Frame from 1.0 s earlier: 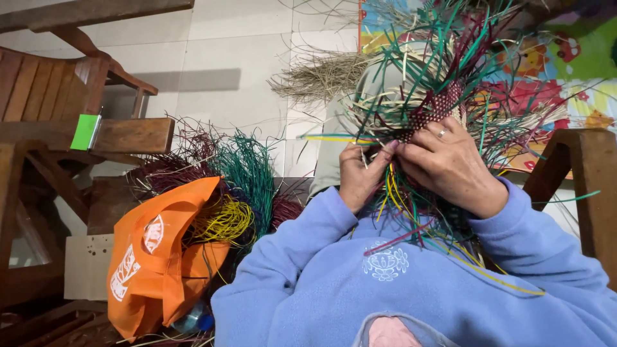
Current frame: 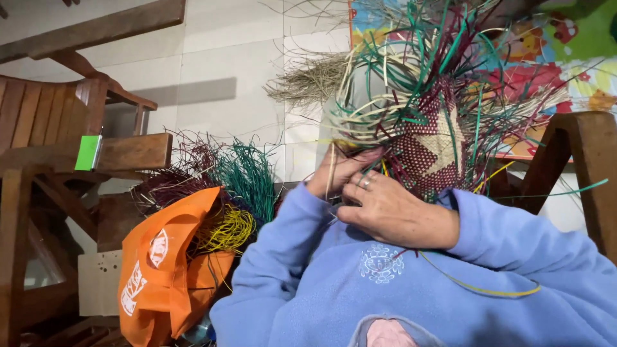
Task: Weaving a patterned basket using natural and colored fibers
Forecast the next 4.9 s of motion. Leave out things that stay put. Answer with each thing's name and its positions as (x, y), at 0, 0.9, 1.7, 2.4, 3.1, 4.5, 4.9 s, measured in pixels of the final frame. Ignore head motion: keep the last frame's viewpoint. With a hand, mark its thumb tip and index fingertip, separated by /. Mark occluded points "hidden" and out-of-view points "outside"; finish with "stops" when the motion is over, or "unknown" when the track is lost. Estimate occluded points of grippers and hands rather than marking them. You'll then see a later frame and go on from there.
partly woven maroon and cream basket with loose fibers: (424, 140) (427, 140) (432, 124) (428, 119) stops
left hand: (387, 152)/(387, 144) (378, 158)/(388, 149) (399, 155)/(394, 153) (389, 158)/(387, 156) (400, 156)/(392, 150) (398, 161)/(391, 160) (374, 153)/(391, 151)
right hand: (343, 219)/(342, 215) (442, 311)/(414, 314) (398, 155)/(396, 151) (386, 158)/(393, 152) (391, 149)/(386, 149) (395, 156)/(389, 152) (399, 148)/(398, 144)

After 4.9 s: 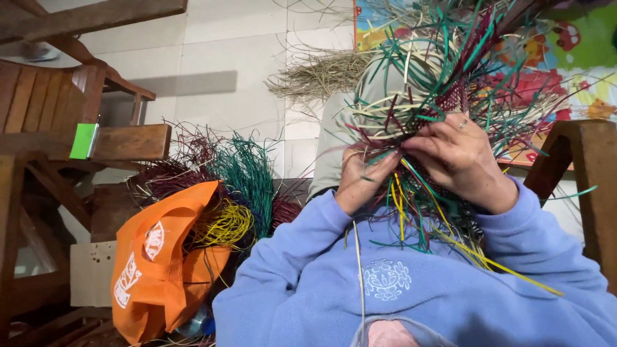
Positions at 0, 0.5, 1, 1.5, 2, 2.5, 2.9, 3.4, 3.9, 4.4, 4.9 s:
partly woven maroon and cream basket with loose fibers: (436, 120) (436, 122) (435, 132) (437, 125) (434, 122) (429, 126) (429, 137) (430, 142) (430, 132) (433, 129) (437, 123)
left hand: (378, 152)/(395, 151) (396, 155)/(395, 155) (401, 154)/(401, 148) (399, 155)/(394, 144) (395, 154)/(394, 146) (399, 149)/(388, 150) (400, 149)/(395, 146) (383, 153)/(389, 144) (388, 153)/(396, 151) (393, 159)/(376, 170) (395, 156)/(386, 169)
right hand: (406, 148)/(405, 143) (402, 160)/(407, 152) (442, 216)/(446, 215) (407, 157)/(404, 145) (405, 155)/(401, 150) (402, 166)/(405, 161) (376, 204)/(368, 199) (444, 282)/(417, 266) (415, 159)/(410, 144) (409, 154)/(400, 149) (412, 166)/(405, 158)

